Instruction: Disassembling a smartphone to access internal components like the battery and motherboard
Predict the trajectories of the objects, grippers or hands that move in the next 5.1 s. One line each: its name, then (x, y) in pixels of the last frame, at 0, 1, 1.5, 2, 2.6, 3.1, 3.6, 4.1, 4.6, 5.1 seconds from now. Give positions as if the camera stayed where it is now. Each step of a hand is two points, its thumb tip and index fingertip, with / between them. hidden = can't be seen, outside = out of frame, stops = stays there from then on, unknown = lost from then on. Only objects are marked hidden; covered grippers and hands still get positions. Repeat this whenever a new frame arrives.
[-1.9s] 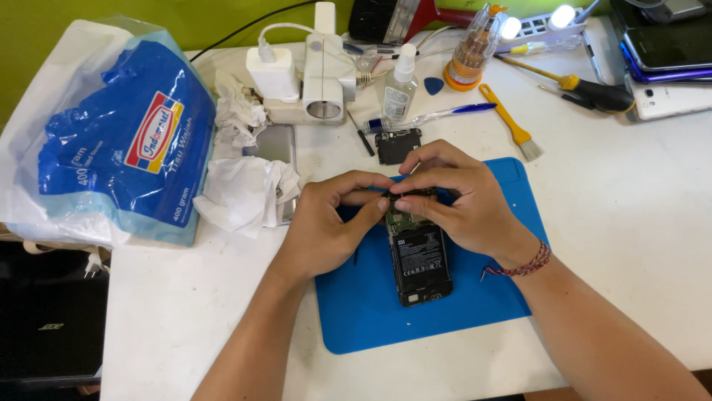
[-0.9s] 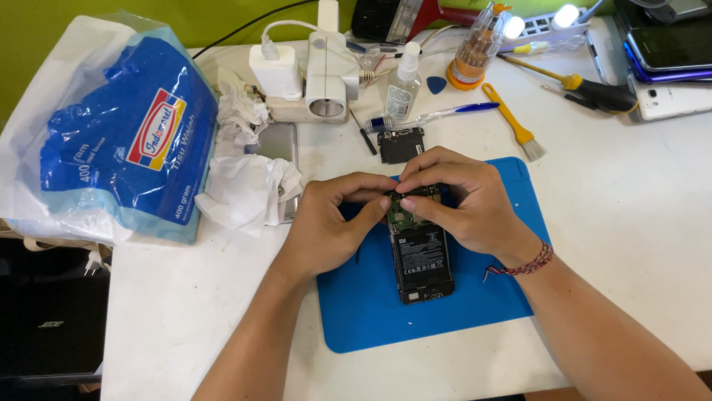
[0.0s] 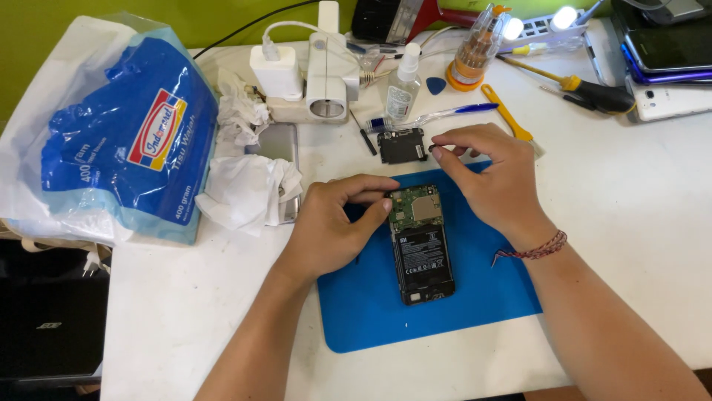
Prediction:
opened black smartphone chassis with battery: (421, 244) (421, 245) (412, 237) (410, 231) (413, 238) (411, 241) (415, 259) (414, 262) (413, 246) (414, 243)
left hand: (385, 203)/(399, 184) (384, 204)/(400, 186) (376, 195)/(386, 165) (381, 190)/(388, 168) (373, 190)/(385, 170) (374, 192)/(385, 174) (390, 201)/(402, 184) (393, 206)/(405, 188) (387, 202)/(396, 185) (386, 200)/(396, 183)
right hand: (432, 150)/(433, 139) (442, 159)/(422, 138) (429, 165)/(412, 167) (411, 189)/(401, 170) (387, 207)/(392, 172) (383, 217)/(387, 179) (378, 238)/(398, 191) (381, 237)/(399, 200) (412, 204)/(415, 171) (411, 198)/(427, 166)

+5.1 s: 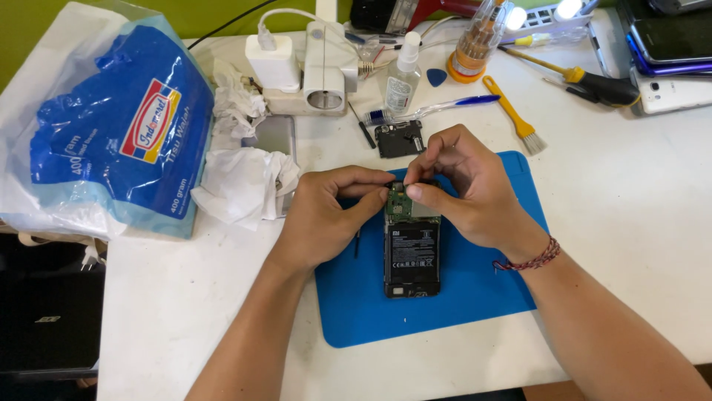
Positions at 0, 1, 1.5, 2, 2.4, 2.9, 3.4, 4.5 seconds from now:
opened black smartphone chassis with battery: (413, 238) (400, 218) (390, 207) (389, 207) (390, 206) (392, 205) (405, 203) (408, 205)
green phone motherboard: (411, 204) (411, 204) (411, 204) (411, 204) (411, 204) (411, 204) (404, 166) (407, 171)
left hand: (385, 195)/(395, 178) (370, 176)/(377, 157) (350, 166)/(357, 148) (352, 163)/(359, 145) (353, 164)/(358, 145) (357, 165)/(362, 144) (387, 204)/(384, 136) (394, 206)/(390, 137)
right hand: (410, 192)/(426, 160) (424, 172)/(428, 160) (412, 182)/(416, 182) (410, 197)/(418, 192) (404, 196)/(413, 176) (412, 173)/(416, 145) (428, 153)/(430, 151) (425, 166)/(442, 158)

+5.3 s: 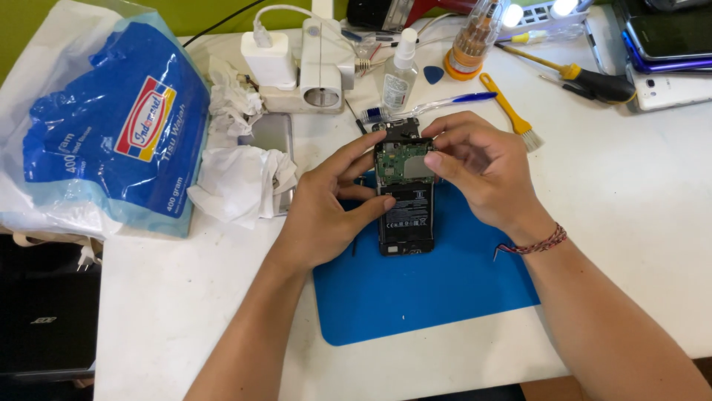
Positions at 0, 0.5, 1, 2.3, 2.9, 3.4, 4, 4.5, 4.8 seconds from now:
opened black smartphone chassis with battery: (406, 200) (406, 207) (406, 210) (408, 206) (397, 181) (381, 177) (382, 184) stops
green phone motherboard: (404, 163) (404, 167) (403, 175) (403, 168) (413, 149) (410, 166) (409, 178) stops
left hand: (392, 202)/(387, 129) (381, 179)/(386, 150) (387, 177)/(387, 166) (402, 213)/(389, 157) (415, 219)/(381, 136) (378, 205)/(376, 138) (384, 215)/(376, 139) (384, 217)/(375, 144) (384, 216)/(375, 145)
right hand: (428, 156)/(436, 149) (436, 154)/(430, 149) (422, 172)/(422, 141) (428, 150)/(432, 155) (433, 157)/(449, 163) (415, 201)/(413, 119) (412, 207)/(411, 146) (412, 216)/(412, 166) (410, 214)/(418, 168)

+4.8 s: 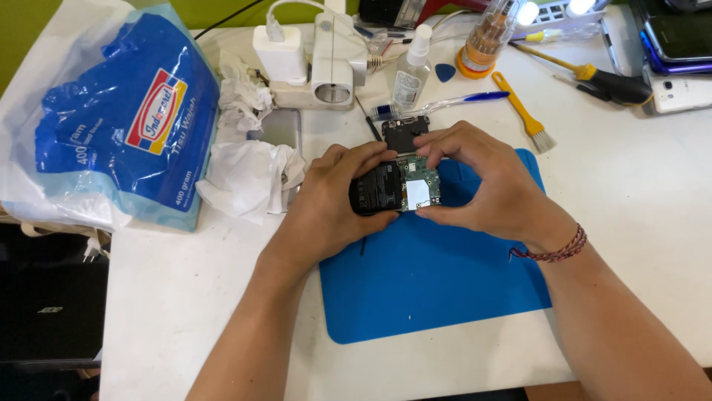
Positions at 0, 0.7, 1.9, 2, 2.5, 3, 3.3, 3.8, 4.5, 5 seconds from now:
opened black smartphone chassis with battery: (392, 185) (393, 185) (397, 189) (398, 189) (398, 190) (398, 190) (399, 190) (400, 191) (397, 183) (420, 180)
green phone motherboard: (419, 183) (430, 175) (449, 121) (447, 121) (472, 110) (469, 113) (520, 85) (533, 211) (546, 197) (546, 197)
left hand: (393, 215)/(385, 143) (392, 215)/(386, 144) (401, 223)/(391, 151) (400, 224)/(392, 153) (400, 223)/(394, 156) (400, 223)/(394, 156) (398, 225)/(396, 157) (400, 224)/(397, 157) (403, 216)/(388, 148) (395, 192)/(386, 142)
right hand: (419, 213)/(429, 166) (429, 204)/(446, 157) (443, 145)/(466, 125) (439, 144)/(458, 128) (468, 128)/(477, 98) (467, 127)/(479, 91) (508, 104)/(548, 53) (538, 246)/(540, 206) (475, 158)/(473, 123) (456, 149)/(466, 179)

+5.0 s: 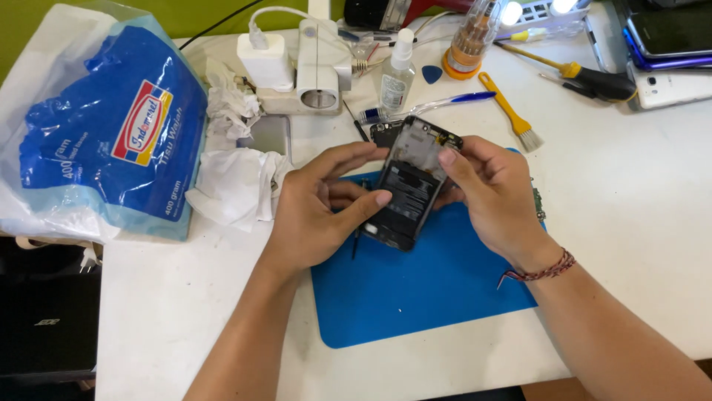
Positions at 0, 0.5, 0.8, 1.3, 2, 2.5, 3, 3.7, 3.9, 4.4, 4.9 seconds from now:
opened black smartphone chassis with battery: (409, 184) (411, 209) (402, 208) (393, 199) stops
left hand: (385, 197)/(374, 146) (384, 201)/(389, 172) (378, 203)/(381, 185) (386, 202)/(381, 165) stops
right hand: (444, 151)/(456, 181) (445, 165)/(427, 165) (441, 170)/(424, 171) (423, 202)/(424, 179) (439, 199)/(444, 184) (437, 190)/(443, 178) (422, 229)/(423, 205) (410, 213)/(412, 199) (411, 209)/(411, 206) (416, 202)/(424, 190) (426, 189)/(425, 195)

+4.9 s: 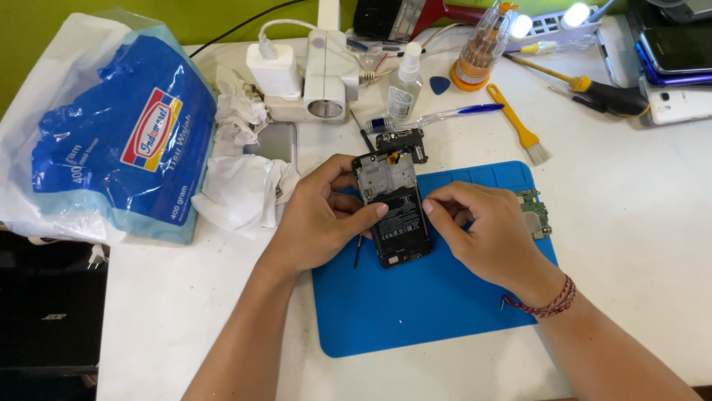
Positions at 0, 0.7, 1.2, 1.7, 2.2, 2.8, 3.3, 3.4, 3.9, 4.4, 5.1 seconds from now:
opened black smartphone chassis with battery: (393, 208) (397, 210) (400, 208) (404, 211) (404, 205) (396, 204) (397, 203) (397, 204) (392, 207) (382, 221) (392, 200)
left hand: (385, 207)/(381, 175) (389, 212)/(385, 171) (377, 202)/(385, 158) (382, 212)/(394, 186) (379, 201)/(389, 159) (376, 195)/(368, 142) (375, 194)/(364, 138) (376, 194)/(364, 137) (373, 190)/(370, 144) (368, 185)/(376, 151) (366, 179)/(366, 137)
right hand: (429, 202)/(427, 208) (434, 200)/(426, 205) (425, 208)/(427, 185) (405, 213)/(400, 195) (425, 200)/(424, 178) (412, 223)/(409, 189) (412, 241)/(405, 201) (412, 240)/(402, 205) (416, 252)/(406, 235) (404, 252)/(409, 229) (402, 262)/(409, 200)

